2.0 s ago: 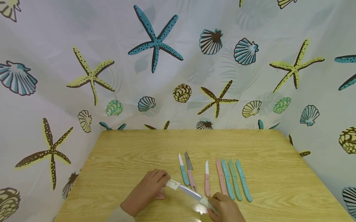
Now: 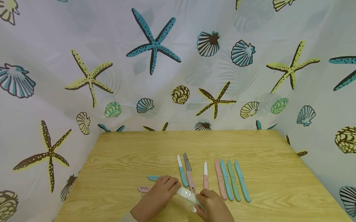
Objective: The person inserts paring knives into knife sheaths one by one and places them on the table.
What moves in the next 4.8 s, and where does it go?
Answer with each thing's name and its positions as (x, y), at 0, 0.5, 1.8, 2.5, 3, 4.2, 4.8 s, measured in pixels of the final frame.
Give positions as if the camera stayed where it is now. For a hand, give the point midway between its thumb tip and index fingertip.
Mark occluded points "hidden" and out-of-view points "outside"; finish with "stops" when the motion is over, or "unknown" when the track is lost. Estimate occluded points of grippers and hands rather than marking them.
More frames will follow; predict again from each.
cream-handled knife: (195, 200) (193, 206) (255, 188) (254, 187) stops
cream knife sheath: (181, 192) (182, 197) (248, 172) stops
left hand: (179, 185) (179, 189) (161, 176) (161, 178) (162, 174) (163, 176) (163, 172)
right hand: (195, 197) (194, 203) (254, 192) (251, 186) (232, 188) (214, 206) (203, 194)

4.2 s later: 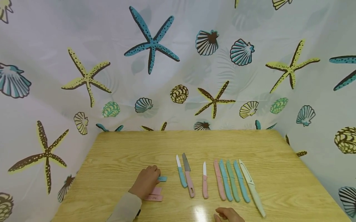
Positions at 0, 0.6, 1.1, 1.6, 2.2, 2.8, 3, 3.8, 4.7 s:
blue-handled paring knife: (181, 171) (181, 171) (181, 171) (181, 171) (179, 169) (175, 171) (175, 171) (183, 175) (185, 195)
right hand: (213, 207) (202, 195) (189, 172) (180, 171) (179, 171) (179, 171) (179, 171) (188, 179) (189, 197)

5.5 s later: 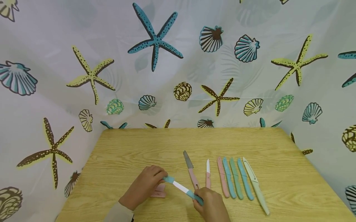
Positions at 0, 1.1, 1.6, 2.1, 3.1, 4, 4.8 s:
blue-handled paring knife: (189, 192) (190, 196) (189, 197) (189, 195) (269, 183) (265, 184) (266, 184)
blue knife sheath: (167, 179) (180, 189) (179, 190) (178, 190) (261, 170) (259, 172) (259, 172)
pink slotted knife sheath: (159, 187) (159, 187) (159, 187) (159, 187) (159, 187) (159, 187) (162, 180)
left hand: (168, 177) (177, 184) (177, 185) (176, 183) (161, 177) (158, 180) (161, 181)
right hand: (194, 194) (189, 196) (188, 195) (189, 193) (266, 186) (263, 181) (257, 183)

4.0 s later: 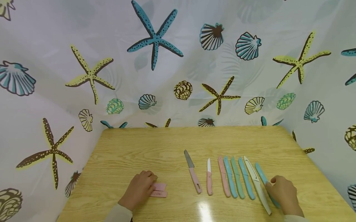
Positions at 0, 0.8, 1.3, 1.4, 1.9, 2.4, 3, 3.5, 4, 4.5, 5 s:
pink slotted knife sheath: (159, 186) (162, 183) (165, 182) (165, 182) (167, 180) (166, 177) (163, 179) (162, 179) (163, 180) (162, 178) (155, 183)
right hand: (265, 180) (258, 183) (248, 195) (246, 196) (239, 201) (233, 200) (213, 181) (195, 170) (192, 172) (193, 170) (194, 174)

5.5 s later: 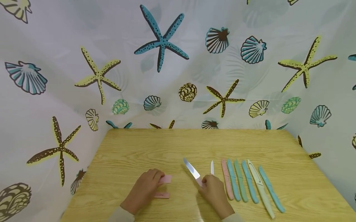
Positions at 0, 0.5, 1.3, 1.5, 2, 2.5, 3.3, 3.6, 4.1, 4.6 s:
pink-handled knife with steel blade: (199, 181) (205, 195) (200, 205) (201, 205) (201, 205) (204, 204) (204, 204) (203, 204) (203, 204) (198, 202)
pink slotted knife sheath: (164, 179) (166, 177) (171, 181) (170, 181) (169, 182) (169, 183) (170, 183) (170, 183) (170, 185) (176, 189)
left hand: (165, 175) (168, 174) (174, 181) (173, 182) (172, 183) (172, 183) (172, 184) (172, 184) (173, 184) (177, 186)
right hand: (201, 182) (209, 198) (205, 207) (205, 208) (206, 207) (208, 206) (207, 206) (207, 206) (207, 206) (202, 203)

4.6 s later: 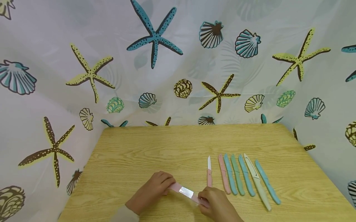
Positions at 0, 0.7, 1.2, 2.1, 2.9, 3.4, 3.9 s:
pink-handled knife with steel blade: (195, 197) (190, 195) (192, 198) (207, 195) (280, 185) (278, 186) (276, 184)
pink slotted knife sheath: (173, 186) (175, 187) (181, 190) (191, 184) (269, 170) stops
left hand: (174, 183) (177, 182) (178, 184) (174, 178) (158, 180) (158, 184) (159, 186)
right hand: (199, 199) (195, 196) (194, 196) (209, 194) (277, 187) (275, 189) (272, 185)

